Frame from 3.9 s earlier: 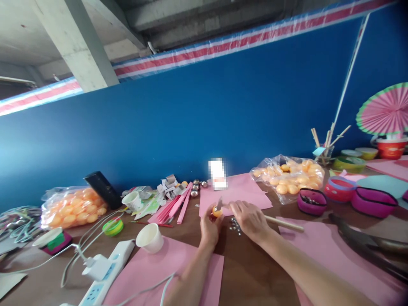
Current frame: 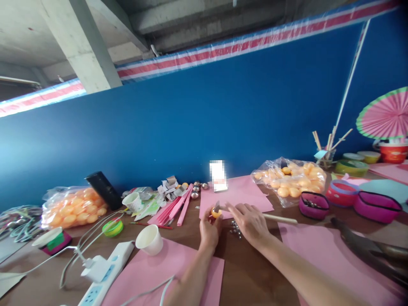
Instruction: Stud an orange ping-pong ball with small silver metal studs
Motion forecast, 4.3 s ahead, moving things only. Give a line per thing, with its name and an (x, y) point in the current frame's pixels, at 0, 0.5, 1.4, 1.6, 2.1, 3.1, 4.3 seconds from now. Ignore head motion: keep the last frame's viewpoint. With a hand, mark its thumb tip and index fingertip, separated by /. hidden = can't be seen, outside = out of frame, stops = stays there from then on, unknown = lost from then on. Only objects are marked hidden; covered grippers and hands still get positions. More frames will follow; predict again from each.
orange ping-pong ball with silver studs: (216, 213) (216, 213) (215, 214) (214, 212) (215, 213) (205, 209) (196, 197)
small hammer with light wooden handle: (258, 215) (257, 215) (257, 215) (257, 214) (257, 214) (264, 209) (274, 218)
left hand: (222, 214)/(215, 205) (223, 216)/(216, 207) (222, 215)/(215, 205) (221, 214)/(214, 204) (221, 215)/(215, 205) (206, 209)/(208, 206) (197, 200)/(195, 191)
right hand: (236, 212)/(226, 202) (236, 212)/(226, 202) (236, 212)/(226, 202) (237, 211)/(226, 201) (237, 212)/(226, 201) (241, 206)/(236, 198) (233, 201)/(227, 199)

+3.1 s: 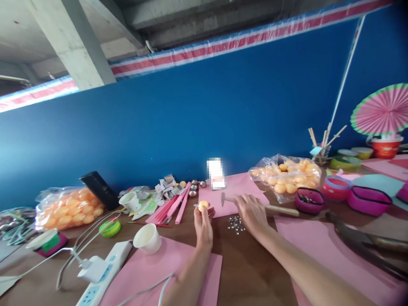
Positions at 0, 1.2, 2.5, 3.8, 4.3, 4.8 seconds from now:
orange ping-pong ball with silver studs: (203, 207) (194, 195) (182, 191) (235, 222) (224, 242) (208, 243)
small hammer with light wooden handle: (261, 206) (269, 212) stops
left hand: (204, 207)/(206, 204) (195, 198)/(192, 189) (179, 191)/(186, 187) (235, 229)/(240, 219) (223, 250)/(227, 237) (211, 249)/(209, 234)
right hand: (238, 203)/(234, 196) (230, 199)/(225, 197) (218, 291)/(219, 274) outside/(167, 293) unknown

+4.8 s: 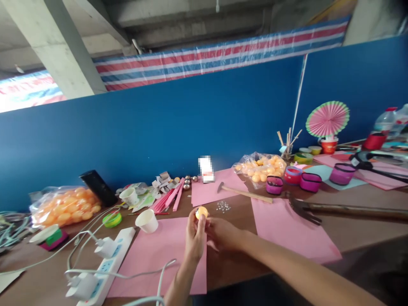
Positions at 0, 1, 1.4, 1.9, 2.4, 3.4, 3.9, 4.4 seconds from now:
orange ping-pong ball with silver studs: (201, 213) (194, 222) (194, 223) (194, 225) (198, 224) (228, 232) (228, 238) (211, 201)
left hand: (203, 216)/(202, 209) (198, 224)/(195, 222) (198, 224)/(196, 222) (200, 225)/(196, 222) (207, 227)/(198, 218) (233, 238)/(224, 225) (233, 244)/(224, 231) (216, 200)/(211, 194)
right hand: (209, 242)/(203, 233) (254, 218)/(251, 217) (255, 218)/(251, 217) (255, 218)/(253, 219) (252, 222)/(246, 221) (237, 228)/(229, 224) (239, 236)/(232, 231) (228, 202)/(225, 200)

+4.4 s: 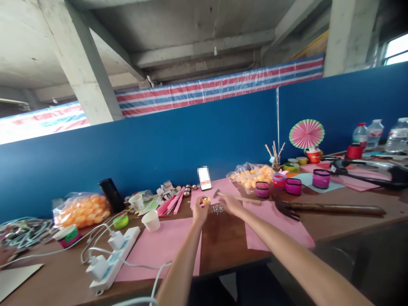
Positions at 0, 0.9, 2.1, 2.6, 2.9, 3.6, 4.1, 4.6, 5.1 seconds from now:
orange ping-pong ball with silver studs: (206, 201) (211, 208) stops
left hand: (210, 201)/(206, 196) (213, 209)/(210, 203) stops
right hand: (220, 202)/(219, 201) (225, 210)/(223, 209) (225, 209)/(224, 211) stops

